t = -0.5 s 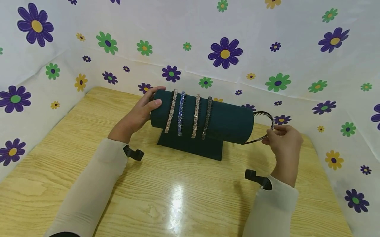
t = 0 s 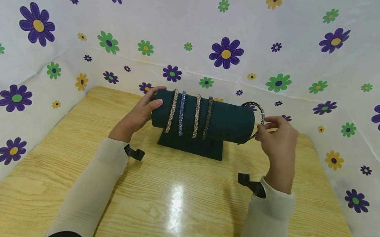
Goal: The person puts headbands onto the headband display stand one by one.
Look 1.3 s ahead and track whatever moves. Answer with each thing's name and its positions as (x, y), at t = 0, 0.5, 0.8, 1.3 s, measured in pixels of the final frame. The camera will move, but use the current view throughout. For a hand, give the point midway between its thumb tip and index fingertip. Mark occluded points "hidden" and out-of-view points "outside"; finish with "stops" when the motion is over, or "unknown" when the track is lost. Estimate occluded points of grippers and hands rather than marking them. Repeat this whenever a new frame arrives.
silver rhinestone headband: (262, 120) (255, 123) (249, 123) hidden
right hand: (261, 121) (254, 124) (247, 125) unknown

